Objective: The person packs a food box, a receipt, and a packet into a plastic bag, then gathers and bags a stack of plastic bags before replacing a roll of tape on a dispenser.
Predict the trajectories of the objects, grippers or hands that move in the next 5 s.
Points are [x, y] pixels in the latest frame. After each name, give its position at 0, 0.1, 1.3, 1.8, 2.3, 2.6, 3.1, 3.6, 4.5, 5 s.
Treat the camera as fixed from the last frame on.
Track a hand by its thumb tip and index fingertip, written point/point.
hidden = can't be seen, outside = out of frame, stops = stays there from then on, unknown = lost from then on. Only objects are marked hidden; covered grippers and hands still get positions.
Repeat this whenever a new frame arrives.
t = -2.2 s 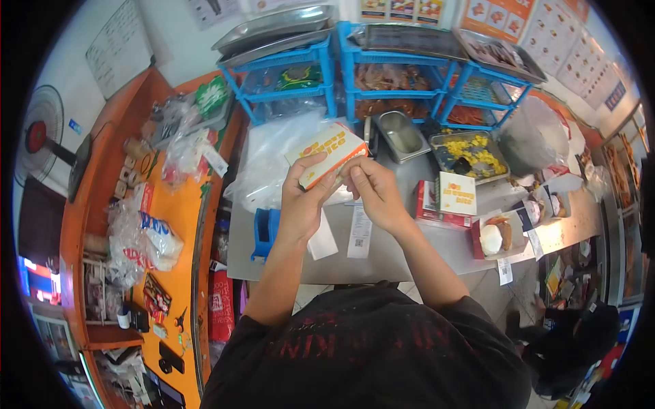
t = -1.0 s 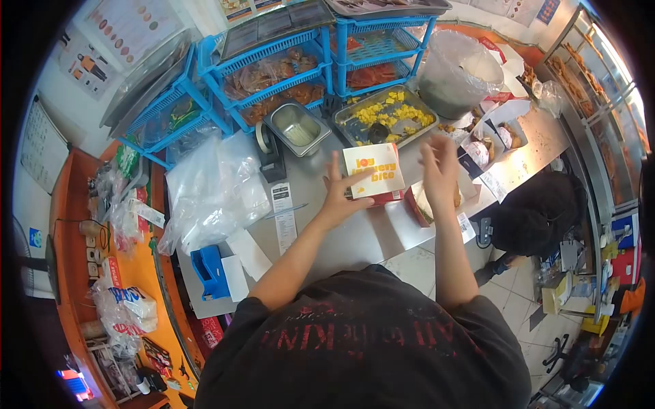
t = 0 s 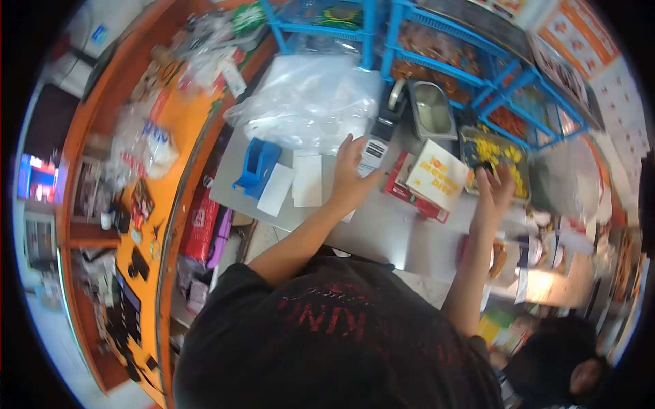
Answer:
clear plastic carrier bag: [307, 105] [307, 105] [328, 106] [352, 74] [353, 112] [353, 139] [341, 127] [358, 147] [369, 156] [336, 137]
left hand: [382, 164]/[365, 141] [363, 182]/[357, 180] [253, 106]/[256, 100] [253, 91]/[262, 67] [271, 112]/[277, 118] [294, 133]/[296, 141] [320, 145]/[325, 152] [300, 127]/[315, 110] [258, 132]/[253, 136] [211, 127]/[202, 132]
right hand: [487, 170]/[499, 164] [487, 177]/[483, 173] [296, 58]/[300, 58] outside [325, 136]/[334, 114] [354, 137]/[351, 133] [249, 165]/[259, 173] [307, 187]/[310, 177] [343, 140]/[342, 144] [350, 167]/[364, 184]

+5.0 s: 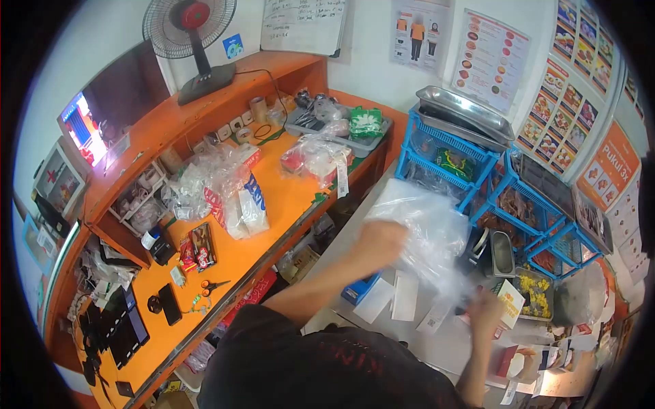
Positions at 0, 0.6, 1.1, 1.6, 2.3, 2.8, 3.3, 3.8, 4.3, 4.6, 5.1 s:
white and orange food box: [510, 304] [510, 304] [510, 304] [510, 304] [510, 304] [510, 304] [510, 304] [510, 304] [502, 306] [513, 302] [430, 326]
red food box: [483, 315] [483, 315] [483, 315] [483, 315] [483, 315] [483, 315] [483, 315] [483, 315] [480, 318] [462, 315] [421, 307]
clear plastic carrier bag: [435, 266] [416, 274] [434, 286] [478, 286] [440, 319] [428, 330] [444, 332] [445, 323] [459, 324] stops
left hand: [399, 243]/[390, 244] [369, 207]/[373, 211] [362, 204]/[351, 242] [465, 277]/[465, 272] [405, 289]/[406, 285] [408, 312]/[406, 312] [422, 310]/[427, 299] [393, 329]/[399, 310] [504, 286]/[494, 284] [512, 300]/[503, 291] [430, 321]/[422, 304]
right hand: [473, 295]/[480, 307] [477, 326]/[467, 320] [504, 320]/[496, 319] [506, 292]/[497, 284] [463, 348]/[468, 346] [420, 339]/[438, 331] [431, 366]/[460, 334] [453, 345]/[454, 335] [530, 310]/[512, 316] [536, 301]/[531, 304] [450, 329]/[446, 329]

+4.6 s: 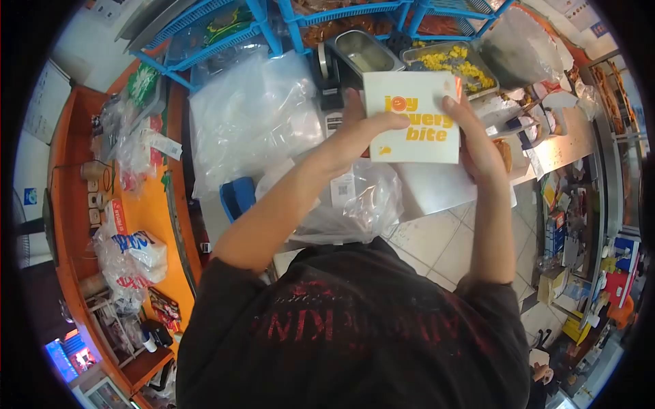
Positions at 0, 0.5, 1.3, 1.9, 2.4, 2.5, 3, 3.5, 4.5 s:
white and orange food box: [412, 117] [332, 211] [334, 221] [335, 232] [335, 228] [334, 228] [326, 213] stops
red food box: [365, 163] [300, 204] [291, 213] stops
clear plastic carrier bag: [343, 202] [343, 202] [326, 194] [348, 201] [348, 201] [348, 201] [348, 201] [316, 205] [280, 202]
left hand: [400, 123]/[387, 108] [321, 212]/[308, 188] [276, 214]/[269, 205] [329, 220]/[332, 190] [331, 215]/[331, 189] [331, 215]/[331, 191] [300, 213]/[294, 172] [268, 213]/[274, 199] [239, 223]/[245, 204]
right hand: [448, 100]/[451, 96] [350, 205]/[358, 194] [381, 216]/[386, 214] [345, 185]/[338, 187] [361, 176]/[342, 165] [361, 176]/[342, 165] [370, 181]/[370, 178] [389, 198]/[370, 183] [203, 47]/[204, 35]

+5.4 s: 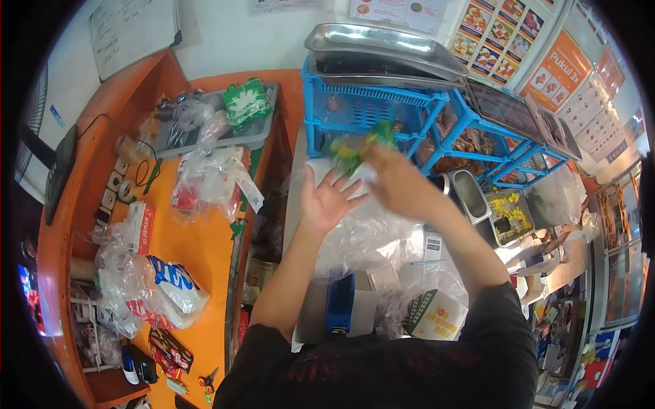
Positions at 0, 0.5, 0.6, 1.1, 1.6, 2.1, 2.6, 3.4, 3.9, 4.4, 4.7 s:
green and yellow packet: [360, 148] [301, 210] [301, 216] [340, 219] [367, 203] [353, 203] [399, 123] [353, 125] [281, 219] [237, 301] [108, 363]
clear round plastic lid: [338, 106] [338, 106] [338, 106] hidden hidden hidden hidden hidden [337, 109] [347, 118] [353, 124]
left hand: [316, 168]/[347, 167] [257, 220]/[280, 194] [259, 222]/[283, 199] [296, 217]/[320, 199] [335, 203]/[352, 188] [326, 210]/[331, 189] [385, 105]/[376, 109] [348, 126]/[343, 117] [268, 202]/[278, 199] [240, 301]/[222, 280] [107, 357]/[109, 370]
right hand: [371, 186]/[362, 169] [379, 104]/[382, 103] [376, 111]/[380, 109] [502, 267]/[504, 258] [421, 290]/[415, 285] [431, 292]/[426, 281] [450, 255]/[445, 250] [394, 140]/[393, 128] [343, 118]/[352, 102] [363, 103]/[365, 101] [374, 122]/[377, 115]

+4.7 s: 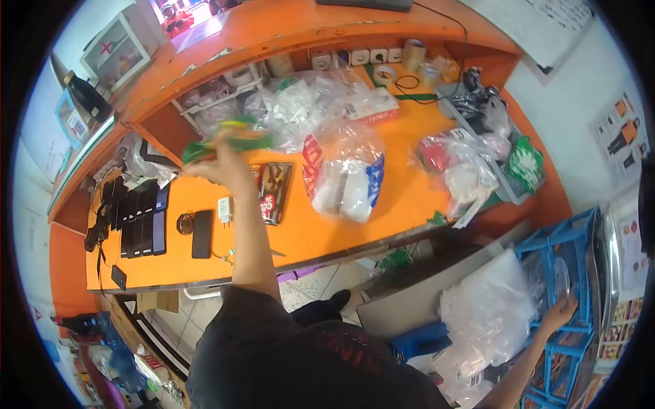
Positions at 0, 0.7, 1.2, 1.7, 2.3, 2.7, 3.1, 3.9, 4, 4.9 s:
clear round plastic lid: [561, 281] [548, 323] [523, 356] [511, 385] [545, 320] [535, 270] [532, 266] [532, 266] [532, 266] hidden
crumpled clear plastic bag: [534, 279] [534, 279] [534, 279] [535, 294] [525, 263] [453, 346] [467, 339] [472, 308] [478, 293] [498, 320]
small clear plastic bundle: hidden hidden hidden hidden hidden hidden hidden [551, 317] [541, 310] [560, 328]
left hand: [237, 137]/[216, 143] [303, 103]/[304, 92] [428, 194]/[429, 193] [526, 295]/[526, 294] [514, 271]/[524, 257] [462, 334]/[454, 341] [464, 344]/[469, 339] [516, 303]/[521, 291] [507, 276]/[501, 258] [473, 303]/[479, 298]
right hand: [564, 294]/[568, 292] [547, 343]/[553, 338] [524, 372]/[527, 368] [509, 398]/[514, 392] [536, 337]/[543, 328] [531, 285]/[536, 273] [535, 283]/[548, 280] [528, 314]/[527, 312] [530, 294]/[536, 295] [552, 345]/[556, 345]

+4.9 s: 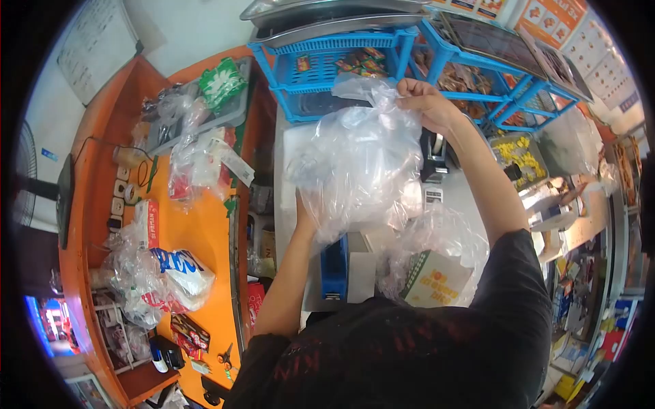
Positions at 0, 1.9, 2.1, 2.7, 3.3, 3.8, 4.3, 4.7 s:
clear round plastic lid: hidden hidden hidden [319, 102] [342, 121] [343, 125] [342, 130] [338, 112]
crumpled clear plastic bag: [353, 164] [145, 261] [136, 258] [128, 263] stops
small clear plastic bundle: [366, 92] hidden [298, 66] [298, 66] [298, 66] [298, 66] [294, 65] [307, 66]
left hand: [323, 188]/[324, 178] [126, 263]/[120, 260] [139, 267]/[136, 265] [123, 284]/[123, 280] [319, 95]/[314, 88] [327, 127]/[327, 124] [319, 63]/[302, 62] [321, 76]/[310, 60]
right hand: [397, 102]/[399, 96] [341, 66]/[346, 61] [362, 95]/[367, 96] [329, 94]/[334, 87] [352, 121]/[356, 117] [356, 125]/[359, 121] [356, 125]/[358, 120] [358, 114]/[357, 112]

